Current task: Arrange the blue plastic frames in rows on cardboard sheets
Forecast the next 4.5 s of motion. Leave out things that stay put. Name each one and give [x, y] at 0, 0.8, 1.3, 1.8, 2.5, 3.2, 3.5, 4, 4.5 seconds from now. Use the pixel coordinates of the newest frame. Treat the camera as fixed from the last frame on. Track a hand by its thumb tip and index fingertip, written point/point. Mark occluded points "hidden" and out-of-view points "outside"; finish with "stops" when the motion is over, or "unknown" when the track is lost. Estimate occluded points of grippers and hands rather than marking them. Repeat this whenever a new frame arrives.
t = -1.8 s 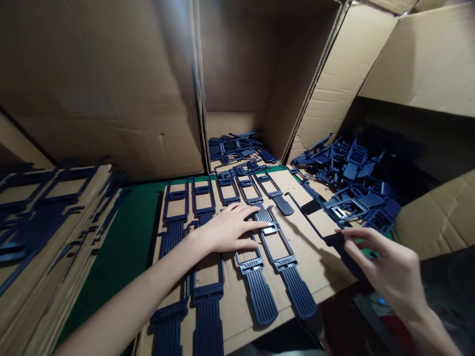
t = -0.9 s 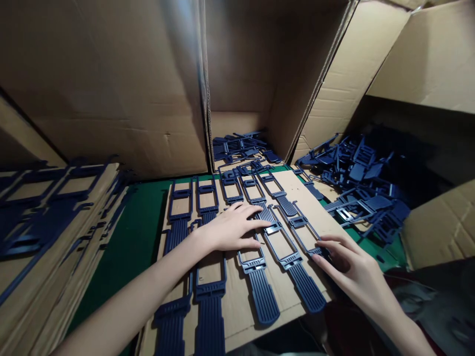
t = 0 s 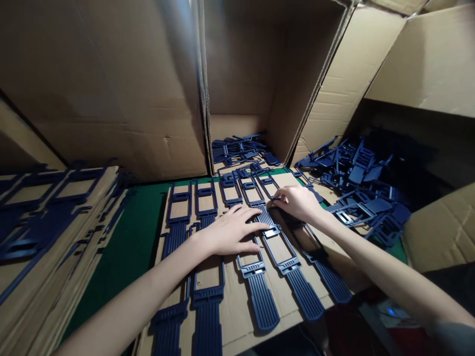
long blue plastic frame with ribbed paddle: [315, 251] [315, 251] [315, 251] [315, 251] [309, 255] [307, 257] [307, 257] [304, 259] [303, 261]
right hand: [275, 201]/[278, 200] [287, 187]/[289, 195] [282, 193]/[284, 198] [288, 202]/[284, 200] [290, 232]/[280, 219] [286, 234]/[277, 221] stops

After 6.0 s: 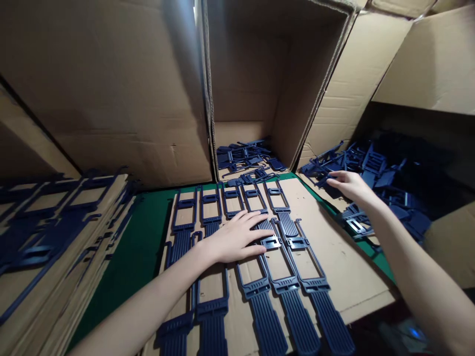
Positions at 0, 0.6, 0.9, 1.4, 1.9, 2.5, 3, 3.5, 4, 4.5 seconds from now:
short blue plastic frame with ribbed paddle: [325, 178] [298, 181] [309, 184] [314, 187] stops
left hand: [267, 252]/[276, 235] [267, 253]/[278, 235] [263, 225]/[273, 214] [235, 201]/[243, 196] [237, 195]/[248, 204] [235, 202]/[247, 217] [226, 214]/[227, 218] [227, 220]/[231, 222] [234, 219]/[245, 224] [237, 212]/[246, 223]
right hand: [324, 180]/[326, 175] [303, 187]/[301, 181] [313, 186]/[312, 178] [316, 184]/[315, 176] stops

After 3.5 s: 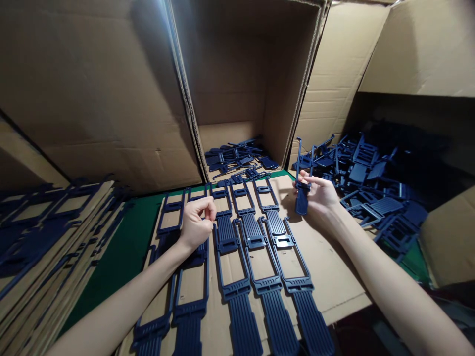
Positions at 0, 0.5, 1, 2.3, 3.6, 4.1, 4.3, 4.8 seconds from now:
short blue plastic frame with ribbed paddle: [303, 185] [302, 185] [302, 186] [297, 201] [280, 211] [281, 212] [281, 212] [287, 211]
left hand: [208, 222]/[210, 224] [214, 220]/[224, 226] [217, 214]/[226, 225] [219, 212]/[229, 222] [227, 216]/[234, 227] stops
right hand: [304, 180]/[303, 172] [304, 180]/[304, 172] [303, 180]/[303, 174] [297, 194]/[291, 185] [277, 205]/[270, 198] [279, 206]/[272, 200] [279, 206]/[272, 200] [278, 200]/[274, 194]

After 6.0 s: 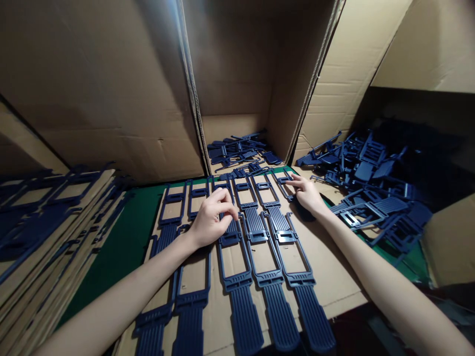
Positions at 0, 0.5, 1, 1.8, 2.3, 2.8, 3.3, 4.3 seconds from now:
left hand: [229, 210]/[237, 221] [230, 211]/[238, 222] [229, 210]/[238, 223] [231, 210]/[242, 219] [230, 212]/[235, 220] [234, 206]/[241, 208] [238, 215]/[240, 216] [244, 232]/[245, 232]
right hand: [298, 194]/[283, 182] [293, 195]/[280, 186] [284, 203]/[282, 204] [288, 212]/[287, 212] [292, 191]/[290, 193] [289, 193]/[287, 197] [287, 196]/[284, 198] [287, 197]/[285, 199]

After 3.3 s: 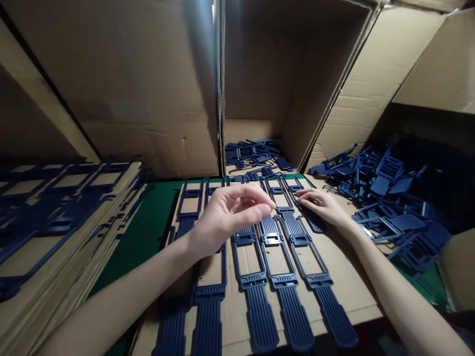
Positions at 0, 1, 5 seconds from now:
left hand: [273, 212]/[277, 213] [285, 227]/[285, 227] [279, 214]/[282, 222]
right hand: [301, 202]/[298, 203] [301, 202]/[299, 204] [352, 168]/[359, 164]

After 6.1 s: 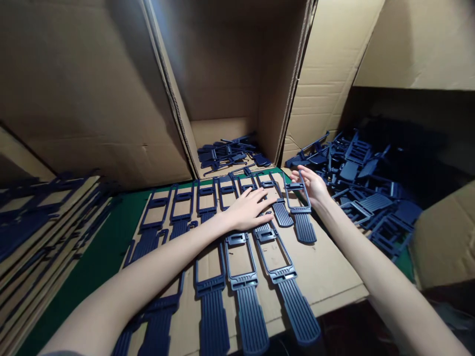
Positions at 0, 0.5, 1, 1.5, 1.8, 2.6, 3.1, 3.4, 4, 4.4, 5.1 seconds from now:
long blue plastic frame with ribbed paddle: [300, 208] [317, 241] [318, 248] [302, 248] [303, 251] [315, 246] [311, 238] [303, 243] [306, 244] [309, 250] [302, 250]
left hand: [275, 217]/[278, 200] [275, 218]/[274, 193] [276, 218]/[273, 190] [274, 218]/[277, 195] [273, 218]/[277, 199] [274, 216]/[278, 202] unknown
right hand: [299, 172]/[301, 167] [291, 185]/[286, 182] [285, 194]/[283, 196] [284, 195]/[285, 195] [287, 201]/[288, 201] [299, 188]/[297, 187] [298, 185]/[295, 183] [289, 195]/[285, 188] [302, 202]/[300, 200] [314, 211]/[307, 207] [292, 201]/[289, 195]

